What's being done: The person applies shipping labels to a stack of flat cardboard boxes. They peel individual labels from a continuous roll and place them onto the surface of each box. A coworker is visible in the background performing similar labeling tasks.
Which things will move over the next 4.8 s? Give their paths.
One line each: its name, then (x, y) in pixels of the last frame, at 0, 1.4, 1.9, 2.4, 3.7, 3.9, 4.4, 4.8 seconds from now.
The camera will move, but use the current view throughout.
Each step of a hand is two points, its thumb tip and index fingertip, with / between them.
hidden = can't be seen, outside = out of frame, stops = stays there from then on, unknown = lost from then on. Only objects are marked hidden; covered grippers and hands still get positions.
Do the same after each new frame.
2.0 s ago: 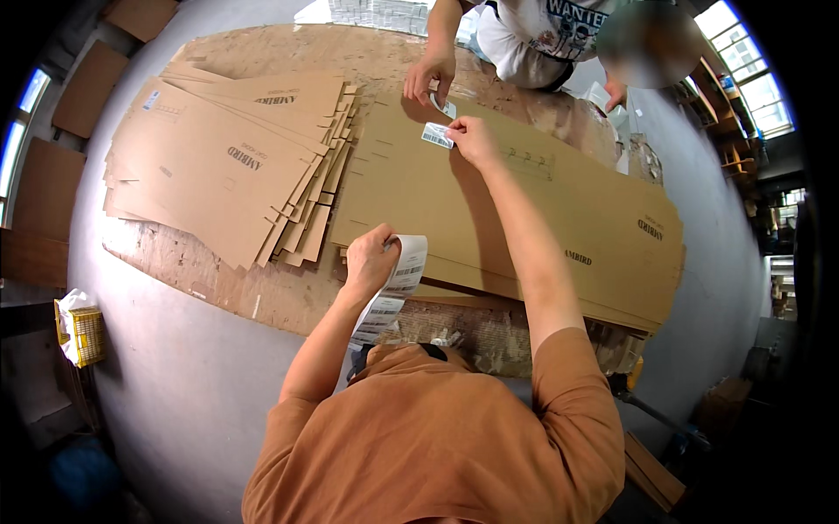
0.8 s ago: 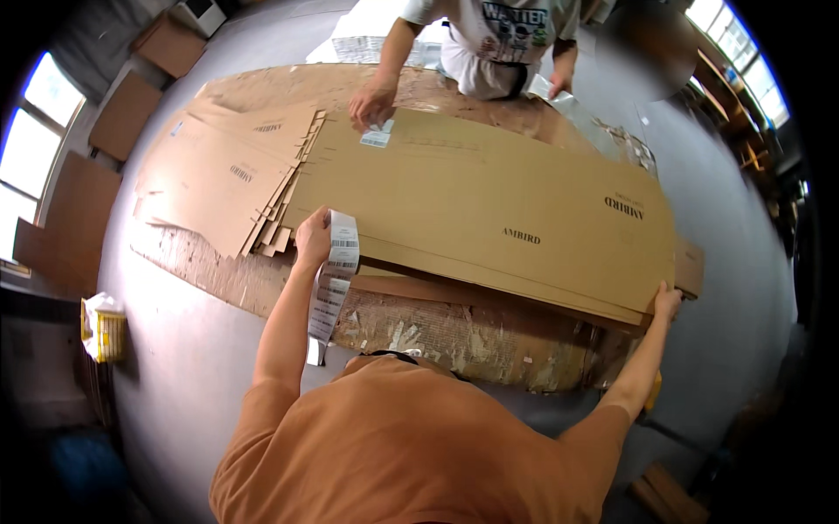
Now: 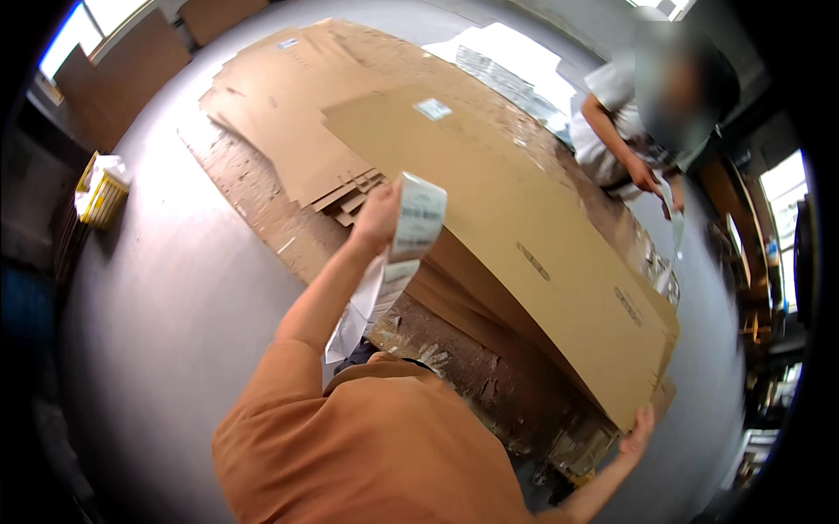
strip of barcode labels: (397, 262) (427, 254) (454, 287) (442, 273) (428, 246) (442, 289) (448, 309) (418, 300)
flat AMBIRD cardboard box: (524, 229) (337, 115) stops
flat BAMEOS cardboard box: hidden (563, 276) (563, 276) (563, 276) (575, 296) (570, 288) (552, 280) (553, 299)
white barcode label: (429, 111) (278, 55) stops
white barcode label: hidden (448, 231) (464, 282) (482, 201) (445, 160) (453, 165) (455, 171) (435, 166)
left hand: (403, 180)/(418, 200) (457, 223)/(467, 207) (479, 267)/(477, 259) (456, 229)/(456, 223) (466, 203)/(473, 192) (463, 257)/(466, 250) (464, 272)/(464, 265) (449, 269)/(450, 260)
right hand: (642, 406)/(645, 394) (465, 265)/(496, 210) (503, 279)/(505, 281) (503, 191)/(500, 194) (629, 400)/(639, 410) (632, 401)/(634, 410) (636, 402)/(639, 407) (637, 408)/(637, 411)

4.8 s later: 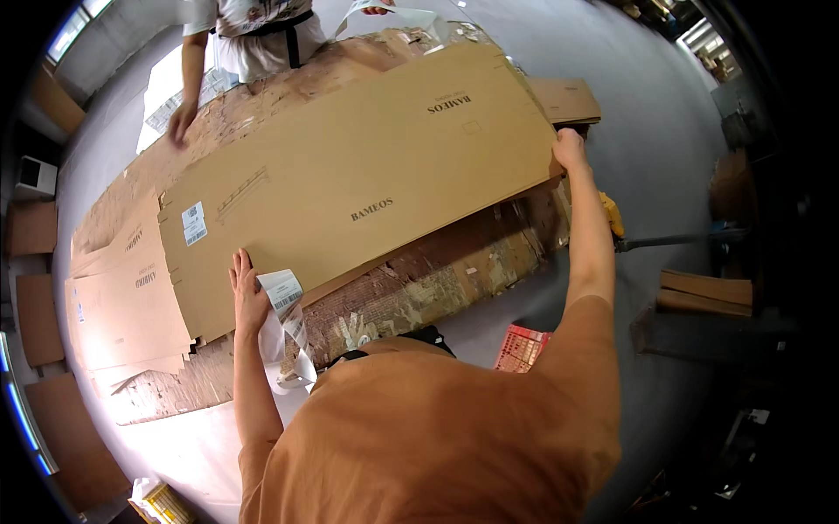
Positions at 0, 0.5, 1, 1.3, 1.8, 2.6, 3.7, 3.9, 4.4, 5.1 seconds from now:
strip of barcode labels: (283, 321) (282, 320) (285, 318) (288, 321) (226, 343) (198, 382) (258, 333) stops
flat BAMEOS cardboard box: (354, 183) (362, 178) (357, 174) (330, 168) (165, 227) (122, 301) stops
flat BAMEOS cardboard box: hidden hidden hidden hidden (308, 198) (308, 198) (308, 198) (308, 198) (308, 198) (357, 180)
white barcode label: (195, 232) (193, 231) (184, 233) (188, 231) (54, 280) (76, 320) stops
white barcode label: hidden hidden hidden hidden hidden (245, 315) (256, 203) (256, 203) (250, 201) (202, 233)
left hand: (267, 280)/(263, 273) (264, 280)/(260, 271) (265, 279)/(263, 273) (289, 297)/(287, 293) (205, 320)/(207, 317) (175, 366)/(168, 360) (244, 305)/(236, 304) (244, 303)/(236, 304) (244, 303)/(237, 304) (228, 317)/(223, 308)
right hand: (552, 140)/(557, 140) (560, 160)/(557, 161) (547, 150)/(544, 153) (553, 114)/(547, 109) (352, 198)/(345, 199) (182, 357)/(172, 345) (222, 207)/(224, 207) (220, 207)/(223, 207) (208, 252)/(203, 230) (533, 146)/(552, 142)

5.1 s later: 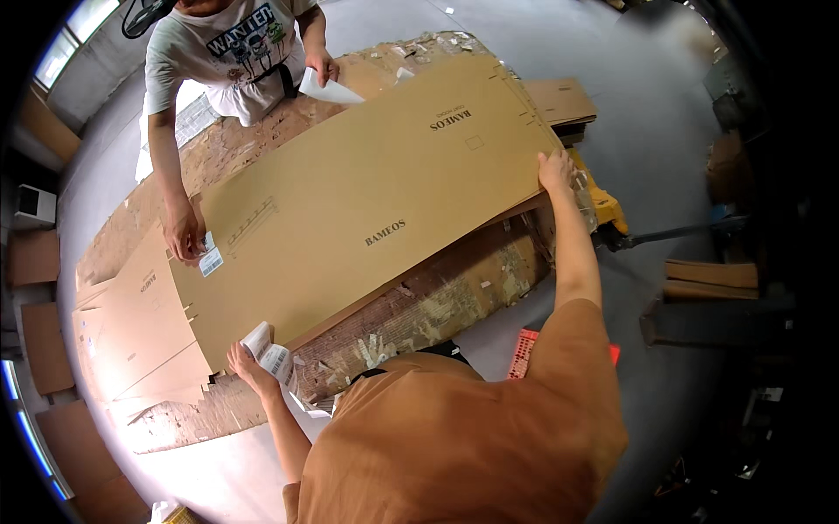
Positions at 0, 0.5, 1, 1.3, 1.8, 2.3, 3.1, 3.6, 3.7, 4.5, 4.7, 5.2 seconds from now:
strip of barcode labels: (275, 364) (300, 368) (236, 388) (228, 441) (222, 449) (231, 378) (274, 324) (274, 327) (273, 329) (267, 343) (275, 358) (308, 355)
flat BAMEOS cardboard box: (367, 203) (331, 222) (236, 272) (145, 322) (139, 332) stops
flat BAMEOS cardboard box: hidden hidden (315, 214) (315, 214) (315, 214) (315, 214) (315, 214) (315, 214) (315, 214) (333, 206) (361, 196) (267, 236)
white barcode label: (211, 263) (208, 263) (138, 300) (84, 351) (89, 350) (89, 350) (89, 350) (89, 350) (89, 350) (89, 350) (89, 350) hidden
white barcode label: hidden hidden hidden hidden hidden (251, 321) (258, 244) (241, 236) (240, 236) (203, 259) (203, 268) (85, 286)
left hand: (246, 348)/(240, 339) (275, 350)/(282, 343) (194, 386)/(194, 375) (209, 457)/(195, 445) (205, 436)/(199, 432) (221, 355)/(213, 350) (245, 306)/(243, 302) (246, 308)/(243, 307) (247, 308)/(243, 307) (239, 323)/(239, 316) (248, 342)/(249, 344) (291, 346)/(294, 338)
right hand: (537, 155)/(555, 149) (570, 132)/(572, 140) (484, 173)/(475, 162) (235, 290)/(236, 276) (200, 390)/(187, 363) (232, 359)/(217, 337) (262, 234)/(262, 234) (234, 231)/(237, 232) (233, 230)/(237, 231) (428, 160)/(447, 142) (517, 161)/(541, 151) (495, 159)/(514, 144)

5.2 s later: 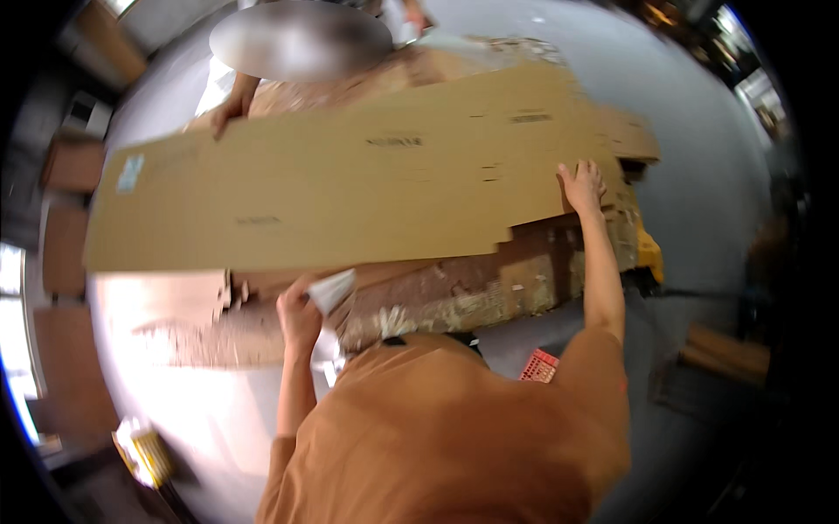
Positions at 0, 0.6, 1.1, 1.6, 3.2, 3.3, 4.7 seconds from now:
strip of barcode labels: (330, 304) (297, 302) (289, 284) (302, 278) (320, 287) (321, 289) (357, 284)
flat BAMEOS cardboard box: (321, 183) (160, 276) stops
flat BAMEOS cardboard box: (537, 144) (537, 144) (537, 144) (537, 144) (428, 171) (429, 171) (415, 163)
white barcode label: (127, 182) (103, 252) stops
white barcode label: hidden (334, 272) (346, 259) (342, 179) (272, 191) (269, 191) (272, 184)
left hand: (316, 291)/(322, 284) (287, 279)/(277, 266) (290, 258)/(286, 254) (280, 257)/(282, 252) (310, 245)/(318, 243) (312, 246)/(319, 245) (353, 264)/(368, 253)
right hand: (557, 170)/(577, 160) (308, 276)/(299, 261) (294, 254)/(291, 248) (292, 179)/(294, 180) (551, 172)/(564, 167) (563, 175)/(577, 170) (663, 135)/(663, 142)

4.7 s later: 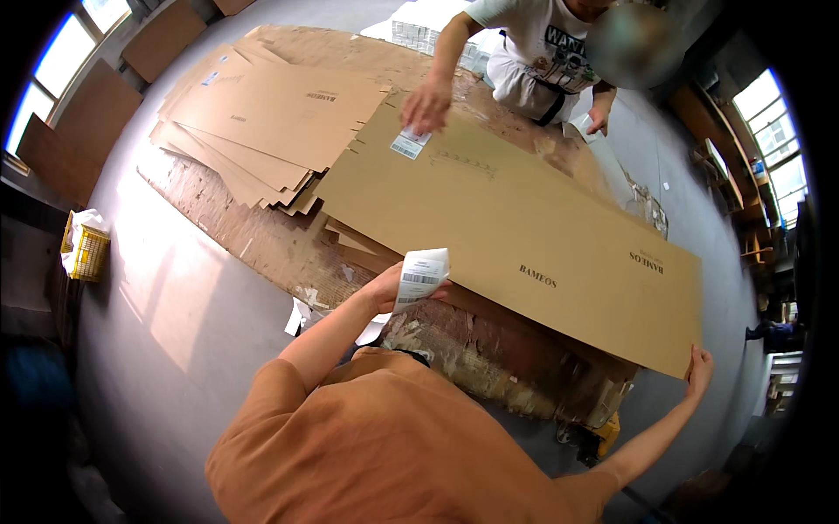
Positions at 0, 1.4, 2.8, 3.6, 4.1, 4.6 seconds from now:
strip of barcode labels: (417, 282) (254, 202) (378, 243) (376, 245) (357, 231) (354, 223)
flat BAMEOS cardboard box: (524, 229) (259, 107) stops
flat BAMEOS cardboard box: hidden (488, 207) (488, 207) (488, 207) (536, 240) (533, 237)
white barcode label: (406, 147) (209, 67) (209, 67) (209, 67) (209, 67) hidden
white barcode label: hidden (331, 204) (431, 178) (427, 173) (380, 143) (377, 136)
left hand: (429, 264)/(444, 266) (265, 178)/(266, 165) (382, 200)/(376, 195) (381, 200)/(375, 194) (362, 191)/(364, 180) (350, 184)/(357, 188)
right hand: (697, 347)/(693, 352) (277, 175)/(282, 149) (427, 150)/(426, 153) (431, 147)/(445, 149) (620, 328)/(633, 338) (655, 346)/(655, 353)

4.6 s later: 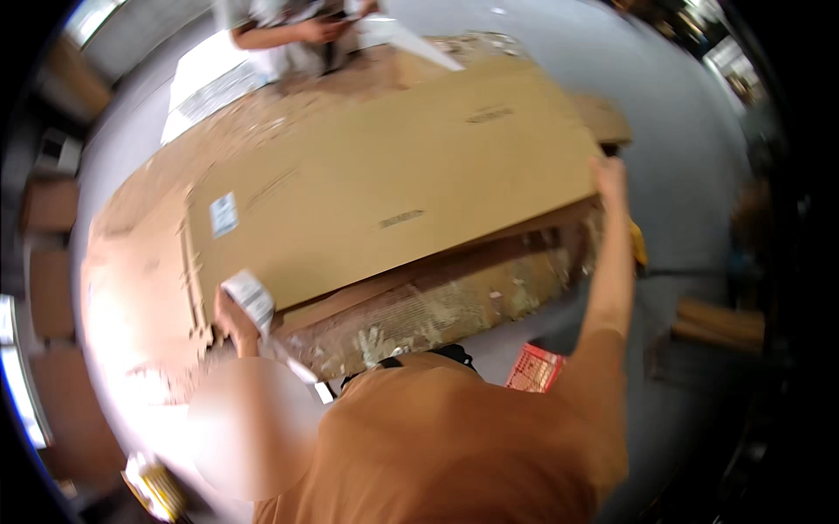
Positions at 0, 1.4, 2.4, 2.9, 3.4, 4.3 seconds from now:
strip of barcode labels: (257, 312) (189, 417) (279, 316) (280, 313) (282, 317) (264, 313)
flat BAMEOS cardboard box: (387, 183) (147, 303) stops
flat AMBIRD cardboard box: hidden (337, 200) (337, 200) (337, 200) (337, 200) (377, 186)
white barcode label: (224, 223) (99, 337) (99, 337) (99, 337) (99, 337) hidden
white barcode label: hidden hidden (255, 224) (253, 208) (252, 208) (234, 215)
left hand: (226, 290)/(235, 286) (170, 411)/(162, 412) (251, 292)/(250, 286) (252, 293)/(252, 288) (253, 291)/(251, 285) (242, 289)/(238, 284)
right hand: (592, 157)/(599, 161) (182, 367)/(168, 338) (260, 215)/(265, 218) (257, 197)/(262, 198) (274, 185)/(285, 167) (570, 158)/(585, 161)

